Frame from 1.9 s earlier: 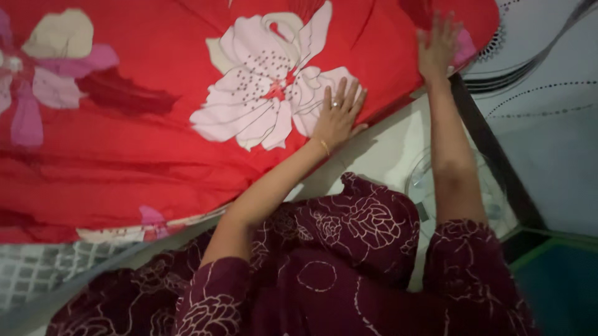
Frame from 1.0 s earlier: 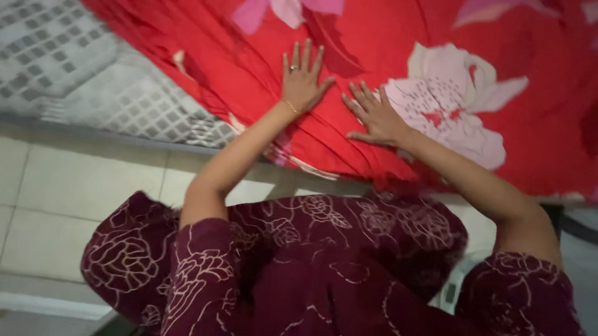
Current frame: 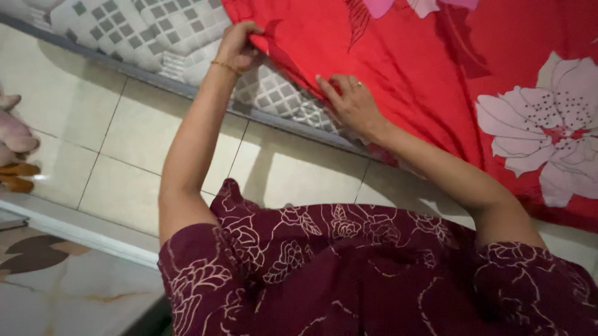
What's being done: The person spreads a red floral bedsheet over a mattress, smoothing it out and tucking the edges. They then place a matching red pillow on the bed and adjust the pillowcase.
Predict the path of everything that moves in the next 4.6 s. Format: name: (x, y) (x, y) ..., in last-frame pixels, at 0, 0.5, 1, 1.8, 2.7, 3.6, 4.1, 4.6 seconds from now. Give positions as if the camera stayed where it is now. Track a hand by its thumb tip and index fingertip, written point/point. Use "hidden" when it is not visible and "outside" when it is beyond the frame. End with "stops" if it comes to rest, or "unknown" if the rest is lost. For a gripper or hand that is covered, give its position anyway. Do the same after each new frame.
red floral bedsheet: (439, 84) (400, 92) (387, 96) (360, 62) (380, 68) (394, 59) (394, 26) outside
left hand: (259, 30)/(258, 25) (188, 66)/(205, 65) (159, 86)/(177, 76) (157, 90)/(165, 93) (154, 79)/(157, 67) (225, 15)/outside outside (198, 42)/(166, 32)
right hand: (325, 110)/(321, 79) (303, 144)/(295, 137) (302, 156)/(286, 146) (260, 142)/(240, 132) (216, 98)/(206, 70) (308, 24)/outside (290, 1)/outside outside

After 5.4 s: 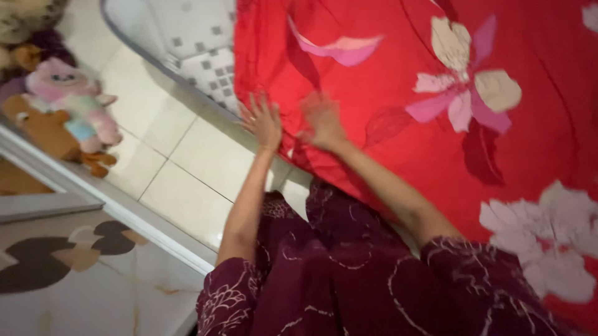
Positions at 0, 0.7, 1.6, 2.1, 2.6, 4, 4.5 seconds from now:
red floral bedsheet: (439, 117) (466, 98) (426, 121) (407, 109) (393, 105) (412, 97) (433, 121)
left hand: (276, 103)/(259, 90) (404, 78)/(403, 53) (250, 78)/(239, 64) (257, 73)/(250, 67) (233, 80)/(234, 73) (219, 78)/(199, 71) (278, 77)/(266, 55)
right hand: (297, 135)/(303, 102) (446, 84)/(471, 68) (286, 153)/(281, 131) (273, 147)/(268, 138) (259, 139)/(259, 120) (331, 67)/(351, 43) (353, 81)/(374, 59)

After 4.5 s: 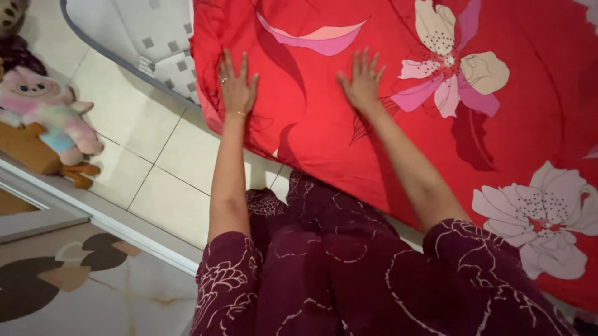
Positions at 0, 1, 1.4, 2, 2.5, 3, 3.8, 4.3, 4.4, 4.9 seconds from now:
red floral bedsheet: (420, 112) (421, 122) (415, 109) (408, 109) (400, 96) (416, 93) (424, 146) (413, 133) (415, 131) (419, 135)
left hand: (259, 75)/(245, 53) (231, 118)/(215, 100) (233, 116)/(215, 99) (237, 117)/(220, 99) (238, 117)/(221, 99) (238, 114)/(217, 98) (444, 223)/(464, 200) (446, 250)/(477, 255) (446, 247)/(478, 256) (442, 244)/(455, 246)
right hand: (337, 75)/(358, 51) (308, 116)/(311, 87) (281, 136)/(274, 119) (257, 168)/(253, 154) (271, 177)/(262, 163) (289, 144)/(284, 134) (483, 225)/(514, 221) (545, 283)/(537, 277) (545, 282)/(539, 275) (588, 311)/(581, 315)

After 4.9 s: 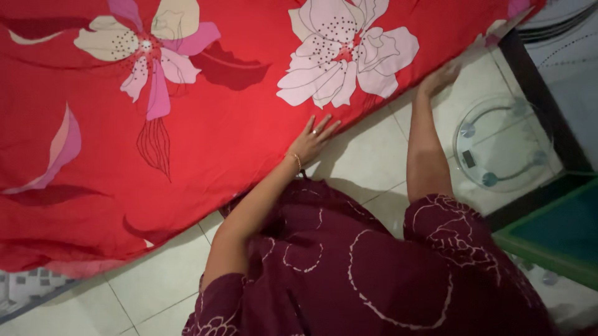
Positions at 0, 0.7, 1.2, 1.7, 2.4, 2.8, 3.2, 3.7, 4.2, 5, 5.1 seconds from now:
red floral bedsheet: (210, 107) (212, 107) (209, 97) (204, 92) (181, 104) (106, 110) outside outside outside outside outside
left hand: (321, 145)/(331, 134) (315, 141)/(316, 112) (300, 134)/(296, 105) (200, 147)/(172, 133) (118, 239)/(100, 239) (46, 248)/(22, 259) (1, 260)/outside outside outside outside outside
right hand: (457, 54)/(465, 58) (347, 56)/(358, 31) (408, 38)/(447, 22) (216, 113)/(216, 77) (183, 219)/(155, 214) (101, 226)/(72, 211) (33, 238)/outside outside (8, 229)/outside outside outside

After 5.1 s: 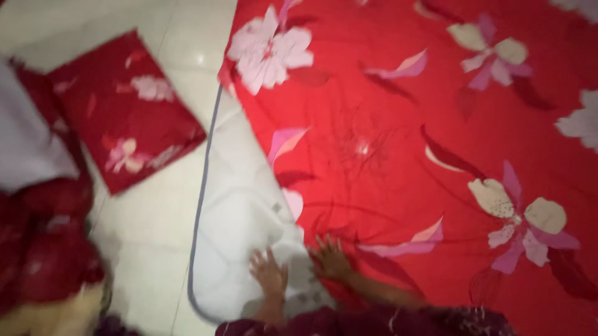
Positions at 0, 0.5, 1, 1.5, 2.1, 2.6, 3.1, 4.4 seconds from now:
red floral bedsheet: (420, 149) (426, 179) (438, 184) (425, 184) (400, 296) (405, 274) (407, 277) (344, 302)
left hand: (287, 260)/(265, 242) (289, 252)/(266, 235) (285, 252)/(264, 235) (285, 235)/(289, 216) (278, 244)/(278, 231) (269, 263)/(270, 257) (303, 208)/(308, 212) (282, 297)/(298, 291)
right hand: (306, 257)/(305, 231) (308, 262)/(307, 235) (307, 260)/(307, 233) (306, 258)/(307, 232) (296, 276)/(292, 270) (318, 230)/(326, 221) (306, 240)/(310, 241) outside/(365, 314)

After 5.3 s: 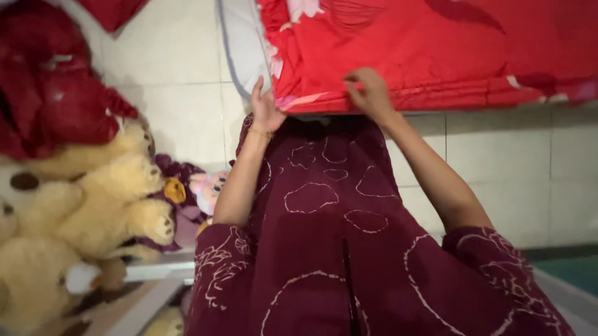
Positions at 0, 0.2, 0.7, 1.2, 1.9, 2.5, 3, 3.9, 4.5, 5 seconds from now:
red floral bedsheet: (420, 51) (417, 29) (363, 28) (369, 19) (343, 19) outside (352, 15) (341, 53) (320, 51) (296, 54)
left hand: (258, 81)/(288, 75) (234, 57)/(254, 64) (212, 94)/(224, 85) (238, 96)/(249, 96) (235, 62)/(236, 67) (231, 17)/(229, 15) (234, 24)/(239, 19) (245, 67)/(254, 65) (236, 84)/(243, 85) (235, 82)/(239, 85)
right hand: (348, 86)/(350, 79) (288, 107)/(295, 80) (289, 130)/(284, 127) (249, 54)/(248, 48) (241, 55)/(231, 30) (242, 53)/(232, 31) (242, 49)/(230, 26) (240, 48)/(233, 28) (254, 101)/(254, 97) (211, 110)/(212, 103)

